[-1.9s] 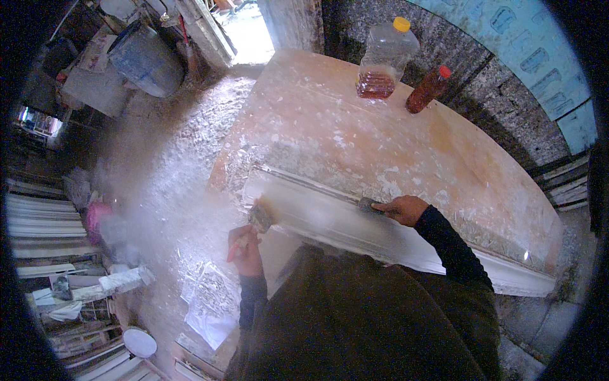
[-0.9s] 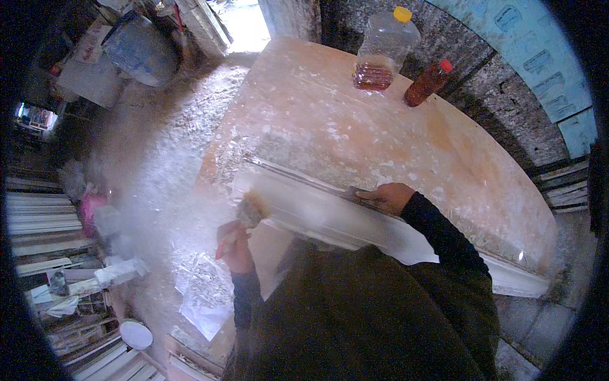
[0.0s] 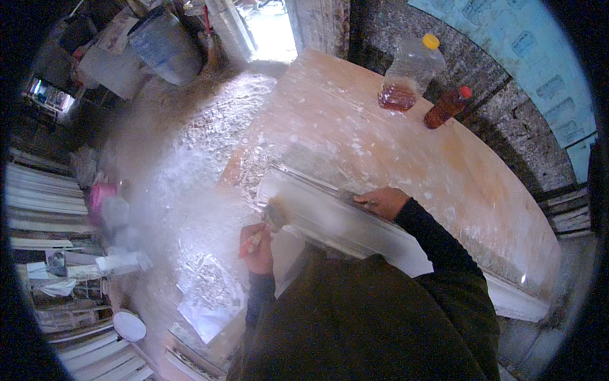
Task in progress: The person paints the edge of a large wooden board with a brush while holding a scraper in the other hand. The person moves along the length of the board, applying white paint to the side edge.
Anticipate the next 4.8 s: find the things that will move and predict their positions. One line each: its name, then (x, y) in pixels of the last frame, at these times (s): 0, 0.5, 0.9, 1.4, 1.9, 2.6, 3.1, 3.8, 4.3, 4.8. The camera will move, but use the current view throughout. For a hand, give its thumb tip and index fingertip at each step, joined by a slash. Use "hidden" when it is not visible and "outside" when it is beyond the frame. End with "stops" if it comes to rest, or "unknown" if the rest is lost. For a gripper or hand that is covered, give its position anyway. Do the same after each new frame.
paintbrush with orange handle: (268, 224) (269, 224) (268, 223) (325, 216) (316, 185) (287, 168) (272, 189) (242, 196) (309, 196) (220, 161)
metal scraper: (352, 198) (321, 182) (310, 178) (388, 178) (438, 244) (421, 234) (415, 231) (297, 171) (344, 162) (417, 234)
left hand: (264, 229)/(262, 227) (265, 231)/(264, 228) (265, 232)/(263, 230) (323, 223)/(321, 220) (313, 198)/(314, 190) (288, 180)/(289, 174) (268, 199)/(264, 197) (242, 206)/(236, 203) (301, 207)/(297, 200) (218, 164)/(220, 161)
right hand: (362, 206)/(352, 198) (328, 190)/(327, 182) (316, 184)/(314, 176) (389, 188)/(391, 181) (437, 257)/(441, 249) (429, 239)/(428, 237) (422, 239)/(424, 236) (308, 180)/(308, 173) (347, 174)/(348, 167) (416, 247)/(415, 245)

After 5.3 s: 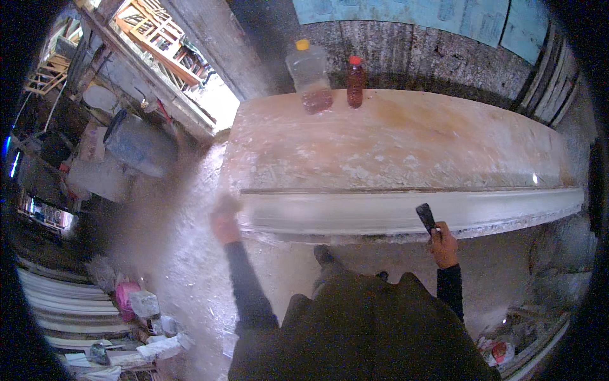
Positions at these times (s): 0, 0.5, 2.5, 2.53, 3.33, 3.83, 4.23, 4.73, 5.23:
paintbrush with orange handle: (228, 210) (396, 214) (329, 190) (328, 192) (501, 189) (527, 178) (557, 189) (555, 186) (566, 181)
metal scraper: (427, 219) (456, 221) (411, 232) (420, 236) (526, 270) (552, 267) (564, 259) (575, 224) (577, 198)
left hand: (232, 210)/(230, 207) (377, 216)/(379, 211) (305, 191)/(300, 185) (310, 191)/(307, 185) (502, 187)/(497, 182) (526, 172)/(524, 169) (557, 186)/(556, 183) (555, 187)/(554, 184) (566, 179)/(565, 178)
right hand: (431, 231)/(433, 229) (460, 235)/(460, 232) (422, 248)/(423, 241) (427, 249)/(429, 242) (526, 279)/(525, 277) (551, 275)/(551, 274) (564, 264)/(564, 263) (577, 229)/(575, 228) (580, 202)/(578, 203)

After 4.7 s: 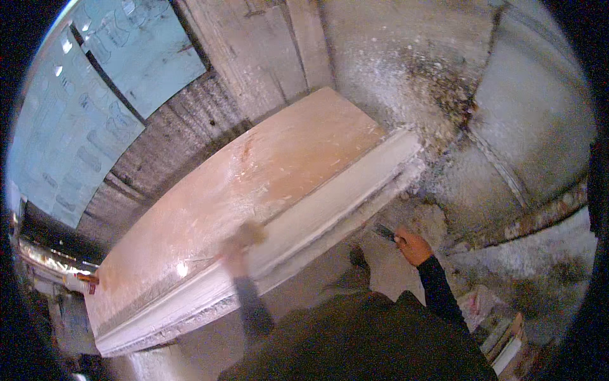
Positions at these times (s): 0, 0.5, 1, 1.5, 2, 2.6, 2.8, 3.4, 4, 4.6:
paintbrush with orange handle: (242, 240) (225, 237) (263, 318) (287, 341) (287, 309) (247, 251) (196, 309) (325, 201) (327, 261) (341, 238)
metal scraper: (387, 233) (373, 177) (333, 176) (326, 182) (300, 184) (391, 161) (394, 160) (427, 141) (412, 159) (418, 151)
left hand: (236, 246)/(233, 242) (227, 230)/(226, 230) (265, 321)/(260, 323) (291, 343)/(287, 347) (290, 320)/(287, 315) (241, 252)/(242, 250) (190, 305)/(188, 305) (319, 204)/(314, 204) (325, 266)/(317, 271) (342, 246)/(330, 248)
right hand: (397, 240)/(399, 234) (384, 179)/(386, 181) (339, 172)/(339, 170) (334, 178)/(332, 175) (309, 182)/(306, 178) (399, 163)/(401, 164) (404, 164)/(406, 163) (435, 139)/(436, 137) (422, 156)/(417, 153) (430, 149)/(424, 147)

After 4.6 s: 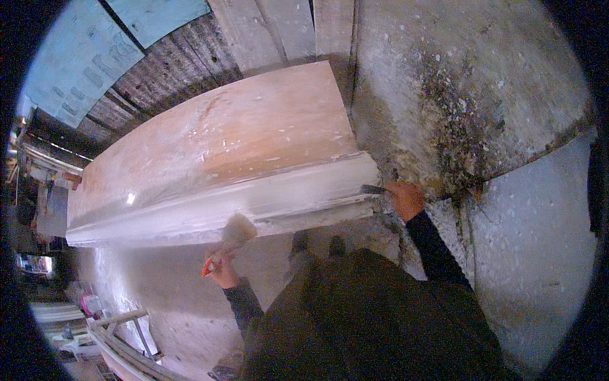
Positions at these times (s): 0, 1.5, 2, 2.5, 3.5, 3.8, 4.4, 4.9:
paintbrush with orange handle: (229, 242) (277, 248) (333, 220) (216, 244) (245, 247) (245, 248) (241, 251) (238, 245)
metal scraper: (375, 190) (356, 194) (356, 172) (377, 201) (310, 205) (365, 202) (367, 200) (379, 199)
left hand: (224, 251)/(216, 246) (270, 257)/(261, 252) (326, 225)/(325, 220) (213, 255)/(212, 250) (240, 253)/(236, 251) (240, 255)/(237, 252) (236, 258)/(231, 255) (233, 253)/(228, 249)
right hand: (390, 197)/(386, 189) (369, 196)/(364, 192) (367, 180)/(369, 173) (389, 206)/(390, 201) (321, 208)/(314, 203) (385, 200)/(368, 199) (392, 198)/(372, 201) (399, 196)/(385, 194)

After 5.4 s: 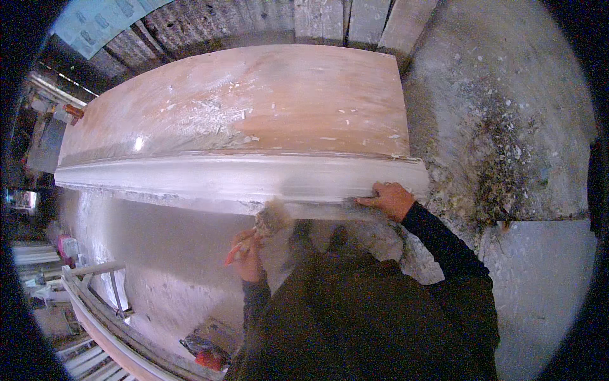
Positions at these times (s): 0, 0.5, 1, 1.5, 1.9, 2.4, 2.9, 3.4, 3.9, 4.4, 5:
paintbrush with orange handle: (262, 230) (244, 228) (242, 225) (237, 227) (236, 226) (231, 223) (218, 221) (219, 224) (217, 220) (206, 224) (198, 219)
metal scraper: (354, 202) (325, 200) (352, 195) (351, 196) (340, 202) (309, 201) (330, 202) (327, 201) (292, 199) (277, 198) (307, 202)
left hand: (256, 237)/(250, 232) (237, 238)/(232, 233) (235, 233)/(230, 229) (231, 235)/(228, 230) (231, 234)/(227, 229) (225, 229)/(222, 225) (212, 228)/(210, 227) (214, 231)/(212, 228) (211, 228)/(209, 226) (201, 230)/(198, 227) (193, 226)/(191, 224)
right hand: (372, 204)/(361, 203) (347, 204)/(330, 200) (366, 201)/(366, 196) (366, 202)/(362, 194) (363, 204)/(343, 201) (333, 204)/(313, 201) (352, 203)/(332, 200) (347, 203)/(337, 198) (318, 198)/(296, 197) (298, 199)/(278, 197) (325, 206)/(310, 199)

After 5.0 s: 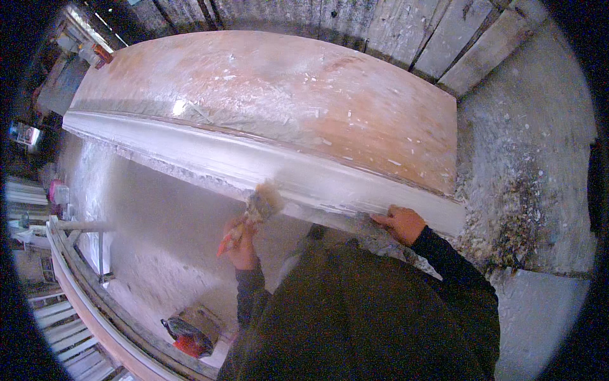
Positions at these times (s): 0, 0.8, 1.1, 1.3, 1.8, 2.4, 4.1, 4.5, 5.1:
paintbrush with orange handle: (253, 214) (254, 216) (256, 219) (253, 219) (249, 211) (255, 207) (226, 269) (272, 259) (227, 234)
metal scraper: (367, 219) (364, 217) (337, 210) (352, 215) (330, 207) (312, 204) (408, 224) (351, 207) (338, 202)
left hand: (247, 222)/(242, 218) (248, 224)/(244, 219) (249, 226)/(244, 222) (246, 226)/(242, 222) (242, 218)/(238, 215) (247, 217)/(241, 213) (229, 270)/(219, 269) (272, 268)/(264, 268) (228, 245)/(224, 243)
right hand: (384, 227)/(371, 217) (376, 226)/(365, 218) (355, 220)/(340, 211) (370, 222)/(355, 215) (352, 216)/(335, 208) (330, 213)/(319, 203) (421, 236)/(419, 226) (359, 219)/(362, 211) (349, 214)/(355, 208)

